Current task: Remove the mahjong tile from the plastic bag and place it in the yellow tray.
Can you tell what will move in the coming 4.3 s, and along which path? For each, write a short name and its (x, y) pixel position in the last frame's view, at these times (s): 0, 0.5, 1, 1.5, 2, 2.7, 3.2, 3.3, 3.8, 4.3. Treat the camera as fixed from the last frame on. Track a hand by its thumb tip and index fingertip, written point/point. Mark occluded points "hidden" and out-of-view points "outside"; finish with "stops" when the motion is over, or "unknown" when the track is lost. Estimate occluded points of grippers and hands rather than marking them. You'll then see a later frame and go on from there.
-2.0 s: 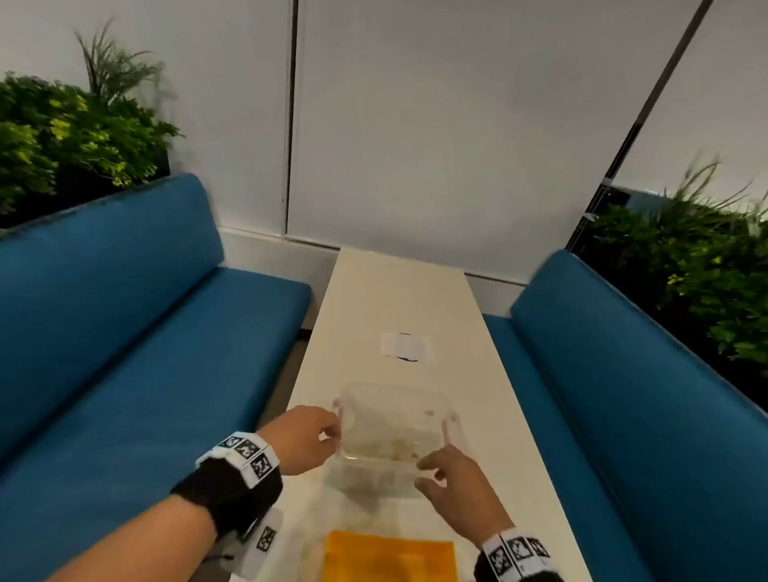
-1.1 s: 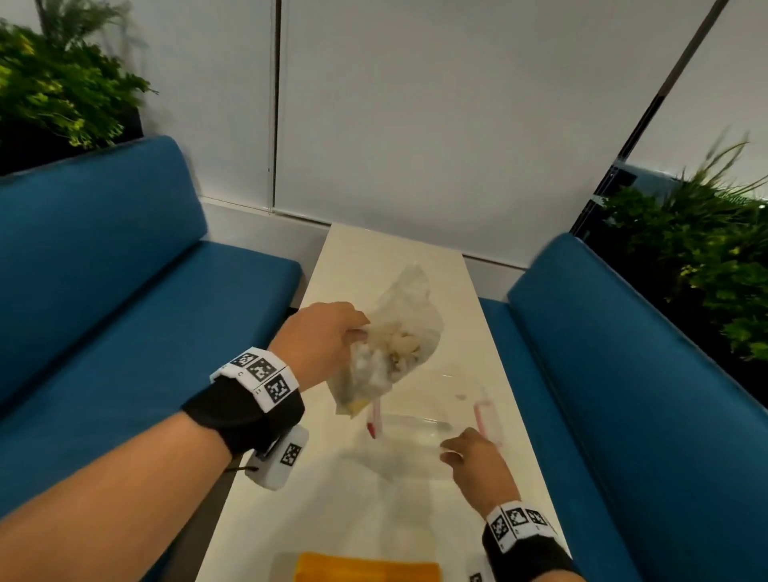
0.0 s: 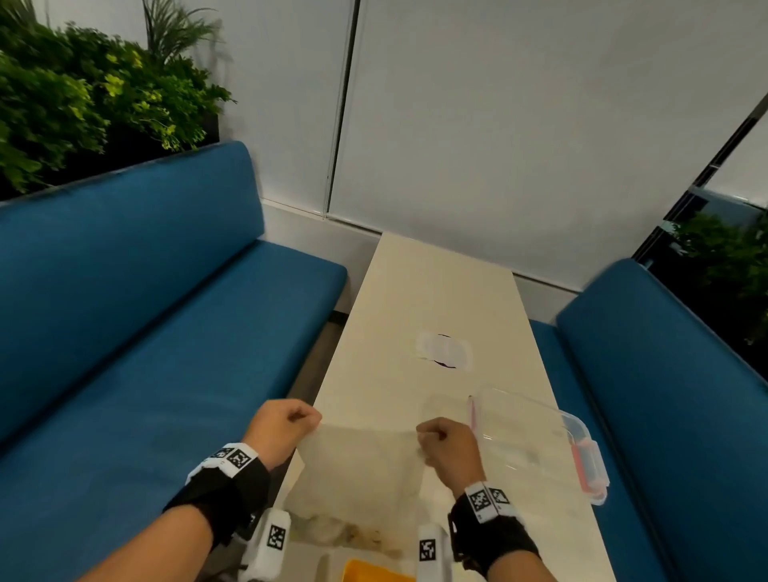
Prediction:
translucent plastic bag of packets: (356, 492) (362, 500) (366, 501) (355, 514) (376, 398) (380, 462) (356, 482) (359, 487) (347, 493) (346, 484)
left hand: (317, 420)/(321, 423) (411, 440)/(415, 410) (348, 419)/(345, 420) (321, 444)/(309, 449) (335, 296)/(341, 302) (305, 479)/(316, 466) (327, 463)/(334, 470) (311, 447)/(333, 460) (311, 440)/(334, 460) (302, 449)/(308, 438)
right hand: (426, 439)/(417, 437) (439, 443)/(437, 444) (456, 456)/(454, 461) (426, 452)/(440, 456) (458, 326)/(463, 337) (422, 519)/(407, 519) (418, 494)/(418, 477) (413, 506)/(412, 488) (391, 480)/(388, 486) (387, 498)/(403, 469)

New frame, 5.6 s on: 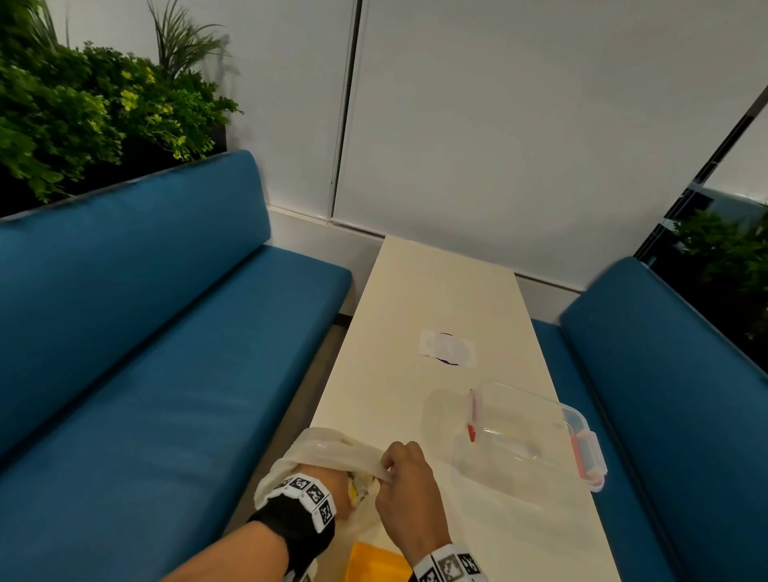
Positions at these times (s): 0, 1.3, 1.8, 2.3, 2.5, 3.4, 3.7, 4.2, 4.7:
translucent plastic bag of packets: (330, 462) (355, 450) (366, 437) (338, 465) stops
bunch of white and yellow packets: hidden (368, 474) (381, 452) (365, 461) (366, 472) (334, 539) (324, 549) (330, 551) (344, 552)
left hand: (356, 500)/(358, 460) (350, 472)/(344, 480) (368, 453)/(389, 446) (361, 462)/(379, 471) (370, 478)/(385, 482) (343, 482)/(371, 511) (336, 480)/(369, 511) (342, 517)/(362, 523) (356, 519)/(372, 527)
right hand: (389, 478)/(380, 467) (412, 468)/(401, 455) (424, 442)/(417, 435) (396, 448)/(405, 405) (359, 500)/(369, 430) (340, 524)/(341, 498) (318, 523)/(320, 498) (347, 517)/(353, 473) outside/(360, 542)

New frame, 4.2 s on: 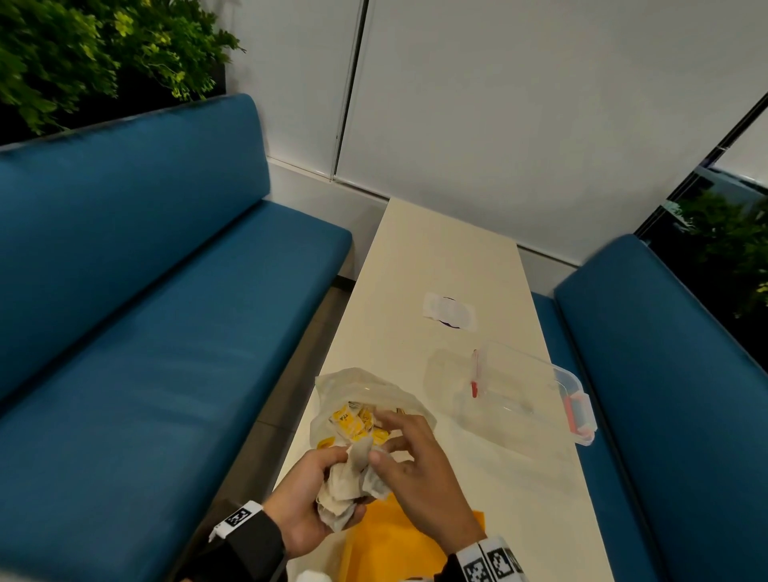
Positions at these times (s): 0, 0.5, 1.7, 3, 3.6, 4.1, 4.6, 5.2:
bunch of white and yellow packets: (350, 482) (362, 484) (327, 546) (328, 577) (331, 573) (346, 576) outside outside
small white packet with yellow tag: hidden (399, 491) (408, 503) (371, 495) (366, 495) hidden hidden (366, 498)
small white packet with yellow tag: hidden hidden hidden hidden hidden (359, 524) (368, 496) (377, 542)
left hand: (359, 455)/(377, 461) (372, 457)/(386, 465) (344, 506)/(360, 529) (356, 542)/(360, 558) (362, 543)/(364, 548) (381, 557)/(388, 550) (371, 559)/(376, 560) (361, 566)/(365, 567)
right hand: (369, 453)/(374, 415) (399, 520)/(379, 476) (417, 499)/(416, 501) (363, 490)/(368, 491) (367, 478)/(375, 485) (357, 523)/(351, 522) (369, 495)/(375, 494) (384, 539)/(384, 539)

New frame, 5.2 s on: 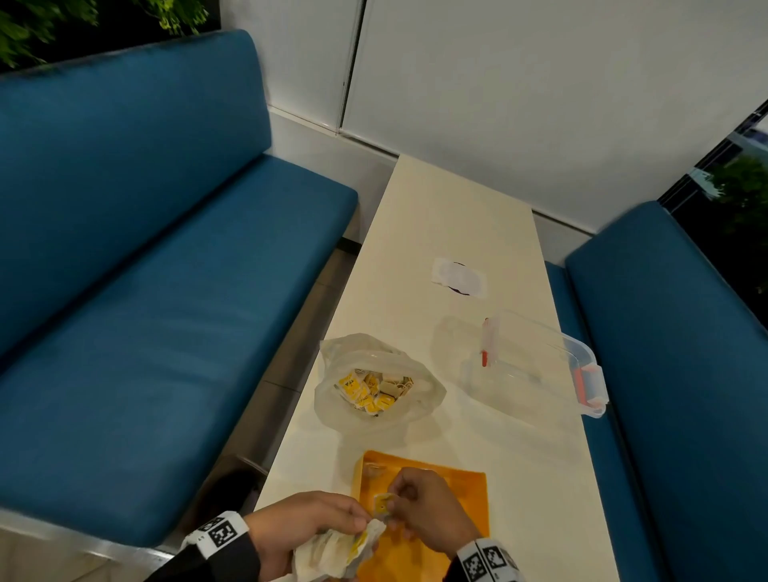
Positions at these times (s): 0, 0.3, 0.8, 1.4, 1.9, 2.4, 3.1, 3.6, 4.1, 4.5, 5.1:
bunch of white and yellow packets: (337, 552) (337, 552) (337, 552) (338, 511) (340, 507) (335, 507) (313, 510) (318, 521) (325, 525) stops
small white packet with yellow tag: (382, 504) (376, 481) (374, 478) hidden hidden hidden (370, 481) stops
small white packet with yellow tag: hidden hidden hidden hidden (373, 470) (380, 468) (402, 499) (397, 505) (374, 503) (372, 491) (369, 483)
left hand: (368, 533)/(371, 530) (368, 524)/(373, 526) (366, 523)/(375, 525) (364, 484)/(376, 495) (369, 462)/(376, 480) (364, 470)/(371, 474) (346, 477)/(349, 479) (357, 494)/(354, 494) (367, 518)/(354, 500) stops
right hand: (390, 503)/(390, 503) (386, 489)/(379, 487) (379, 469)/(375, 489) (392, 480)/(384, 463) (364, 483)/(362, 453) (384, 475)/(384, 459) (413, 491)/(404, 492) (409, 495)/(404, 503) (380, 509)/(374, 502) (381, 485)/(369, 475) (373, 478)/(369, 484)

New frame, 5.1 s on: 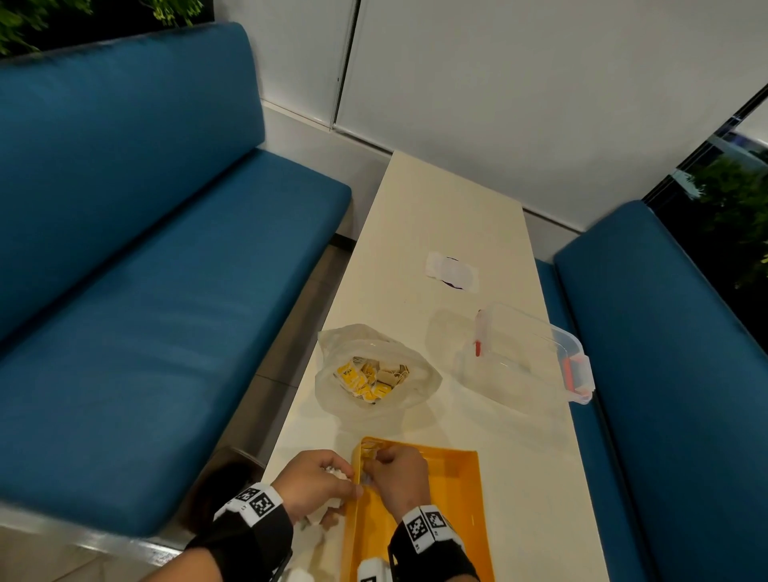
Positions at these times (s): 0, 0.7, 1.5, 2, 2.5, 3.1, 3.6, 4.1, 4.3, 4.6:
bunch of white and yellow packets: (323, 508) (332, 468) (320, 477) (322, 500) (331, 503) (322, 503) (319, 493) stops
small white packet with yellow tag: hidden hidden (370, 466) (379, 489) (370, 481) (370, 475) hidden hidden hidden hidden
small white packet with yellow tag: hidden hidden hidden hidden hidden hidden hidden (340, 467) (343, 465) (359, 467)
left hand: (364, 497)/(354, 484) (350, 429)/(362, 447) (339, 433)/(344, 449) (369, 479)/(354, 469) (369, 488)/(356, 473) (360, 456)/(355, 474) (324, 439)/(349, 466) (339, 453)/(361, 466) (340, 452)/(359, 462) (331, 472)/(350, 454)
right hand: (371, 463)/(367, 469) (326, 504)/(327, 479) (381, 443)/(376, 445) (385, 476)/(386, 480) (373, 471)/(376, 475) (372, 464)/(376, 469) (335, 491)/(338, 461) (339, 481)/(346, 458) (348, 471)/(351, 460) (365, 463)/(364, 462)

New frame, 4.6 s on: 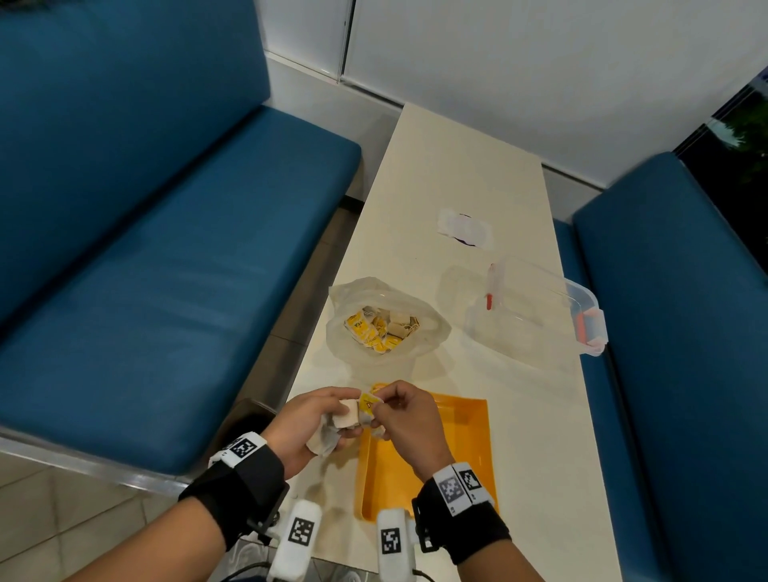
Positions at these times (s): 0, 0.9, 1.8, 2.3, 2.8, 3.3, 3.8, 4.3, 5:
bunch of white and yellow packets: (331, 428) (351, 420) (333, 432) (337, 427) (341, 421) (346, 415) (348, 407) hidden hidden
small white packet with yellow tag: (370, 408) (381, 441) (382, 434) stops
small white packet with yellow tag: hidden hidden hidden hidden hidden (378, 386) (385, 379) (387, 389) (382, 443)
left hand: (343, 413)/(362, 397) (381, 430)/(370, 419) (347, 403)/(356, 407) (357, 414)/(339, 406) (354, 402)/(349, 402) (375, 380)/(378, 400) (357, 382)/(374, 391) (381, 395)/(375, 394) (380, 435)/(368, 423)
right hand: (376, 406)/(375, 404) (387, 435)/(387, 433) (351, 426)/(362, 406) (382, 414)/(386, 410) (389, 406)/(392, 406) (380, 389)/(379, 387) (393, 377)/(397, 380) (389, 390)/(394, 392) (382, 443)/(393, 439)

